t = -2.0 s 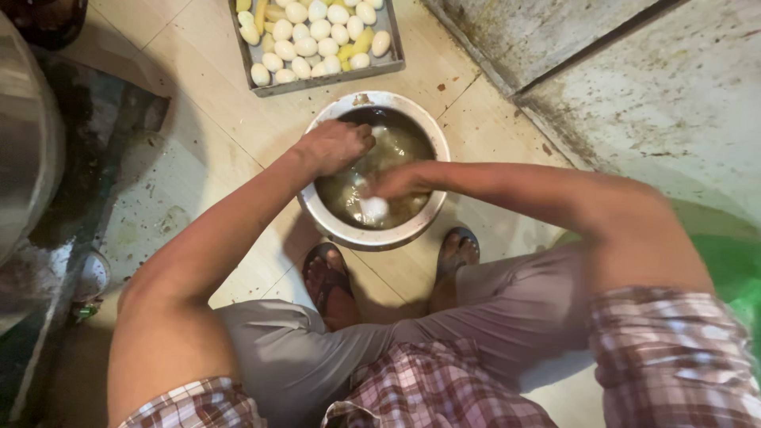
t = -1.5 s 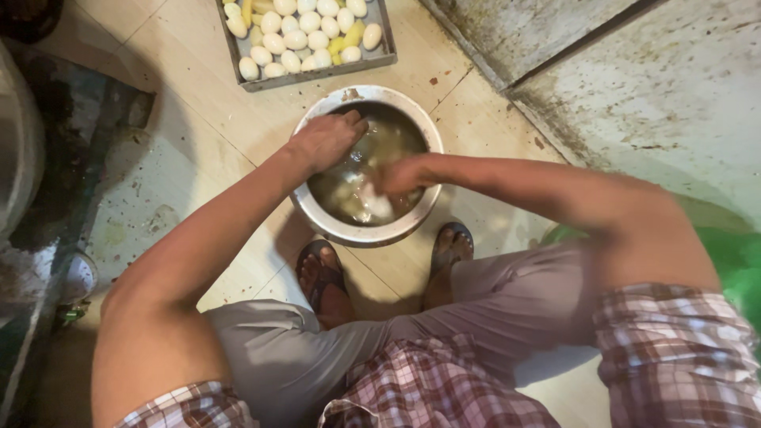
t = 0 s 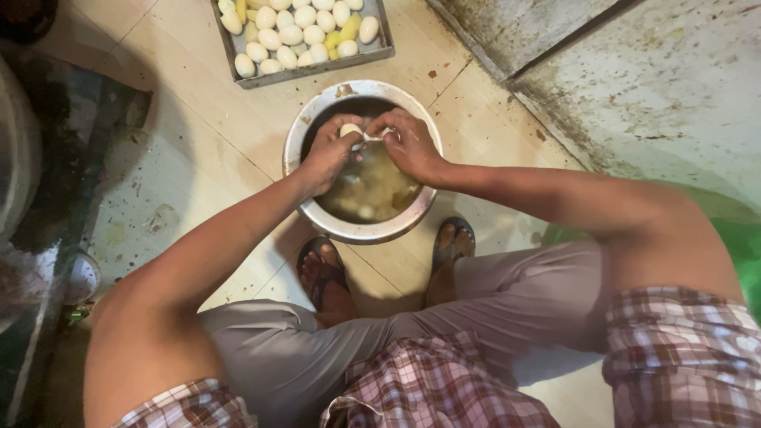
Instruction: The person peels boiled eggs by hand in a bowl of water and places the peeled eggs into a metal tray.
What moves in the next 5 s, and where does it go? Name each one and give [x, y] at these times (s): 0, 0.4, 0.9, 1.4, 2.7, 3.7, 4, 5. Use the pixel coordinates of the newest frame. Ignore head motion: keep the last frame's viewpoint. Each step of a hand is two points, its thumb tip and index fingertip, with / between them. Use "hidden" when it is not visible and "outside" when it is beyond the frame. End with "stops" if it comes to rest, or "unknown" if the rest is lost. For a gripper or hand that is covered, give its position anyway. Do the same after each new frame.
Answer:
white boiled egg: [351, 133] [336, 105] [316, 67] [294, 26] hidden hidden hidden hidden
white boiled egg: hidden hidden hidden hidden hidden [372, 198] [355, 182] hidden
left hand: [360, 135]/[361, 123] [339, 168]/[349, 137] [349, 160]/[355, 145] [314, 22]/outside [329, 176]/[327, 169] [326, 173]/[326, 159] [335, 188]/[327, 158] [356, 135]/[356, 133]
right hand: [390, 137]/[372, 125] [398, 188]/[396, 178] [390, 207]/[392, 206] [383, 213]/[385, 212] [384, 148]/[374, 139] [372, 212]/[369, 215] [351, 180]/[352, 187] [385, 145]/[369, 130]

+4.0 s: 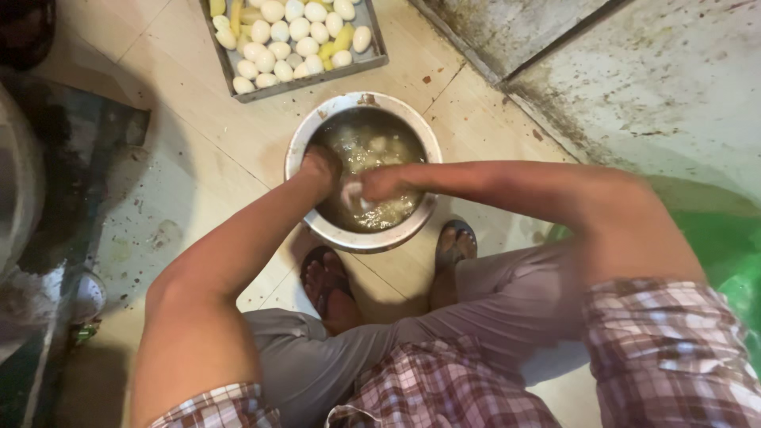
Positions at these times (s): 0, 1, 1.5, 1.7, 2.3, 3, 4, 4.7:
white boiled egg: [353, 194] hidden hidden hidden [352, 149] [353, 149] [357, 153] hidden
left hand: [334, 199]/[324, 170] [352, 146]/[352, 144] [337, 175]/[339, 163] [336, 182]/[339, 169] [339, 120]/[357, 132] [334, 118]/[361, 138] [344, 116]/[363, 131] [336, 173]/[354, 156]
right hand: [349, 192]/[350, 199] [382, 155]/[365, 141] [393, 184]/[384, 173] [400, 189]/[391, 178] [349, 157]/[349, 143] [358, 144]/[345, 129] [363, 136]/[364, 134] [380, 172]/[381, 172]

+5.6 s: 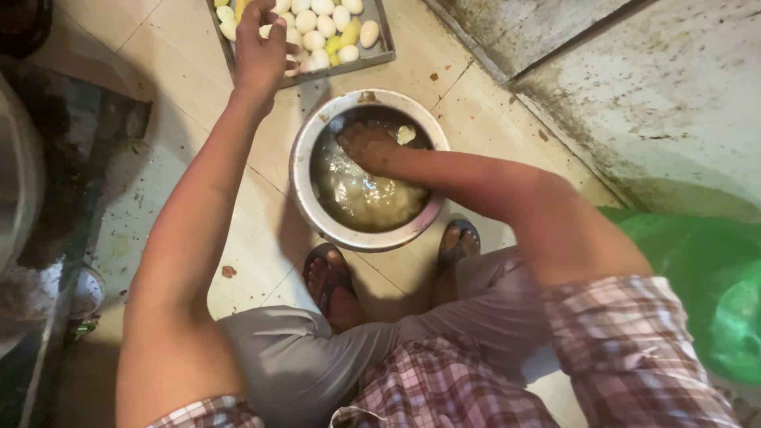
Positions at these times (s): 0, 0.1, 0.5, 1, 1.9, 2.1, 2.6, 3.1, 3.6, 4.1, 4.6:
white boiled egg: hidden hidden hidden [371, 160] [380, 216] [379, 204] [370, 199] [368, 162] [374, 141] hidden hidden
left hand: [282, 24]/[275, 6] [292, 23]/[288, 10] [354, 151]/[357, 146] [350, 149]/[355, 143] [363, 159]/[360, 158] [350, 158]/[349, 156] [340, 159]/[342, 156] [367, 165]/[366, 163] [362, 126]/[373, 138] [362, 180]/[358, 153] [381, 132]/[372, 141]
right hand: [354, 151]/[342, 140] [355, 155]/[337, 142] [357, 150]/[348, 142] [380, 173]/[377, 160] [382, 221]/[370, 221] [369, 194]/[370, 197] [369, 199]/[360, 197] [360, 170]/[351, 162] [381, 137]/[378, 130] [393, 188]/[393, 174] [395, 172]/[395, 163]

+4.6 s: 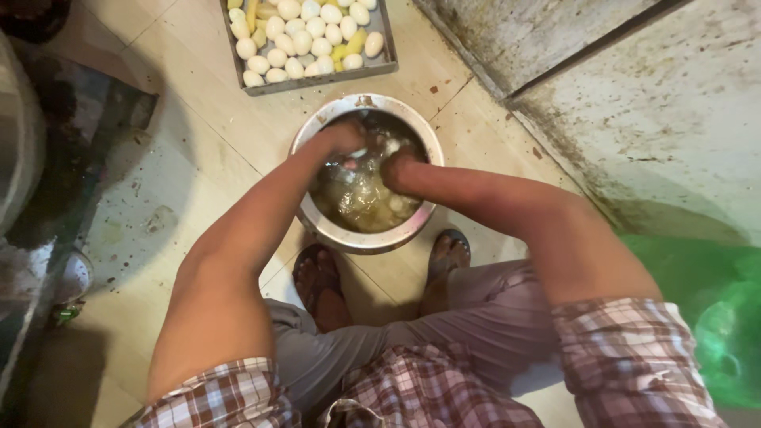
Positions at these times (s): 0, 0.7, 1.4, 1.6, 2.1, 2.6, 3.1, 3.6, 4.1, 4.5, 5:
white boiled egg: hidden hidden [384, 232] [380, 229] [383, 225] [376, 215] [367, 214] [369, 142] stops
left hand: [377, 139]/[368, 148] [375, 90]/[382, 91] [356, 85]/[362, 61] [381, 153]/[406, 136] [359, 166]/[359, 157] [363, 161]/[361, 153] [360, 156]/[360, 137] [366, 135]/[378, 141] [359, 137]/[373, 135] [369, 145]/[371, 130] [374, 145]/[372, 130]
right hand: [388, 180]/[388, 171] [391, 199]/[380, 194] [376, 237]/[372, 241] [371, 233]/[370, 238] [375, 236]/[365, 240] [386, 220]/[373, 221] [373, 223]/[361, 225] [367, 135]/[355, 138] [374, 138]/[365, 132] [372, 154]/[366, 130] [378, 134]/[368, 130]

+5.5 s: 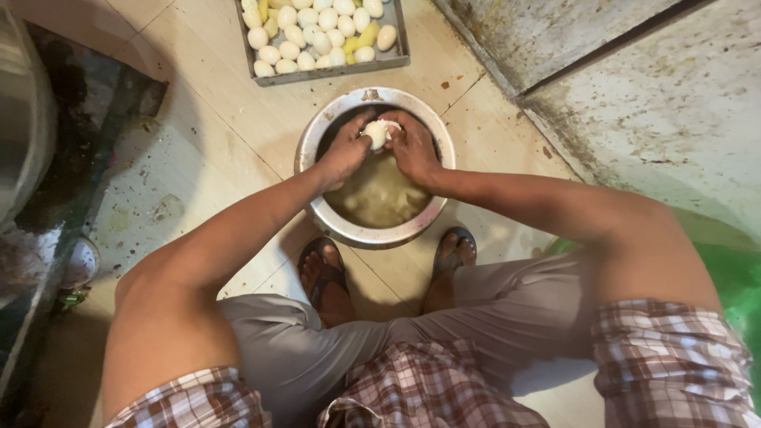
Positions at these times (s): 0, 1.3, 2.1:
left hand: [371, 138]/[374, 113] [381, 153]/[370, 147] [352, 173]/[348, 163]
right hand: [388, 127]/[380, 120] [385, 172]/[379, 156] [398, 187]/[381, 170]

